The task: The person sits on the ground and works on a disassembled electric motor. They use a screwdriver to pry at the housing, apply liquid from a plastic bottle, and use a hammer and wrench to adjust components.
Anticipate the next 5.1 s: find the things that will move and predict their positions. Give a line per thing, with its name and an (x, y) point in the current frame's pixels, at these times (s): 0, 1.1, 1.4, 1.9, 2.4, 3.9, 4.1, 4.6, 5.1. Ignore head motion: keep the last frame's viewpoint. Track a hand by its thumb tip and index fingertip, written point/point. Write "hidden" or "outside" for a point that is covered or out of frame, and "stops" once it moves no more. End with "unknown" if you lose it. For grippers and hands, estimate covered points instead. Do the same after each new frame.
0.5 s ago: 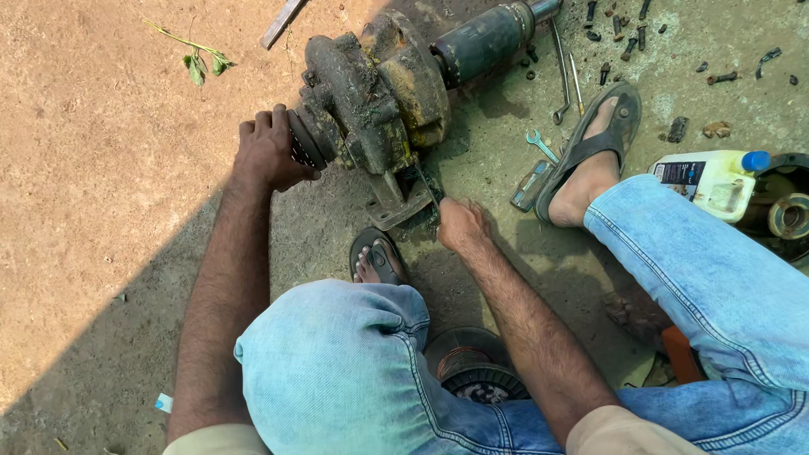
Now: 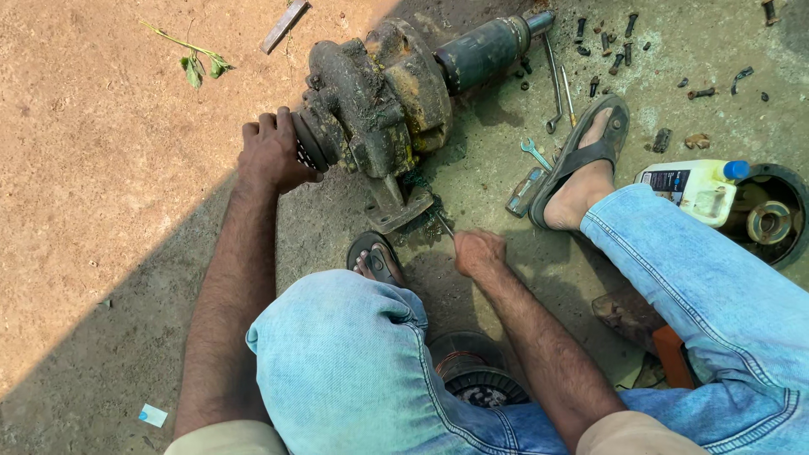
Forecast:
dark steel wrench: (450, 230) (439, 133) (449, 187) (442, 192) (442, 196) (464, 198) (474, 174) (436, 140) (451, 193)
left hand: (320, 180)/(284, 108) (323, 182)/(288, 112) (324, 181)/(288, 111) (321, 181)/(285, 112) (322, 183)/(286, 115) (327, 189)/(304, 104) stops
right hand: (466, 252)/(468, 245) (450, 120)/(462, 108) (473, 208)/(478, 201) (461, 206)/(462, 200) (464, 217)/(466, 213) (473, 205)/(483, 208) (472, 182)/(477, 170) (447, 134)/(452, 133) (468, 203)/(473, 205)

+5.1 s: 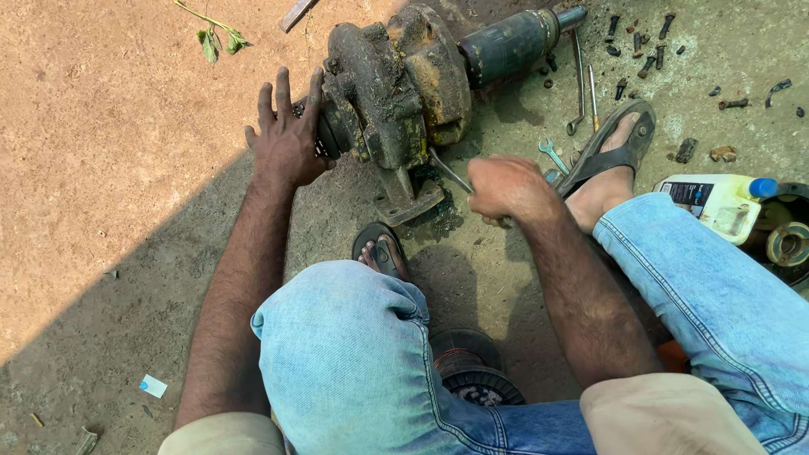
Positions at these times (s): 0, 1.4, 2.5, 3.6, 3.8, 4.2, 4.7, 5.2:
dark steel wrench: (465, 186) (463, 165) (488, 168) (488, 200) (476, 166) (455, 153) (450, 183) (464, 157)
right hand: (482, 197)/(486, 199) (472, 178)/(482, 172) (489, 172)/(501, 168) (493, 204)/(498, 197) (480, 171)/(488, 163) (465, 158)/(469, 147) (470, 198)/(469, 194) (478, 166)/(486, 157)

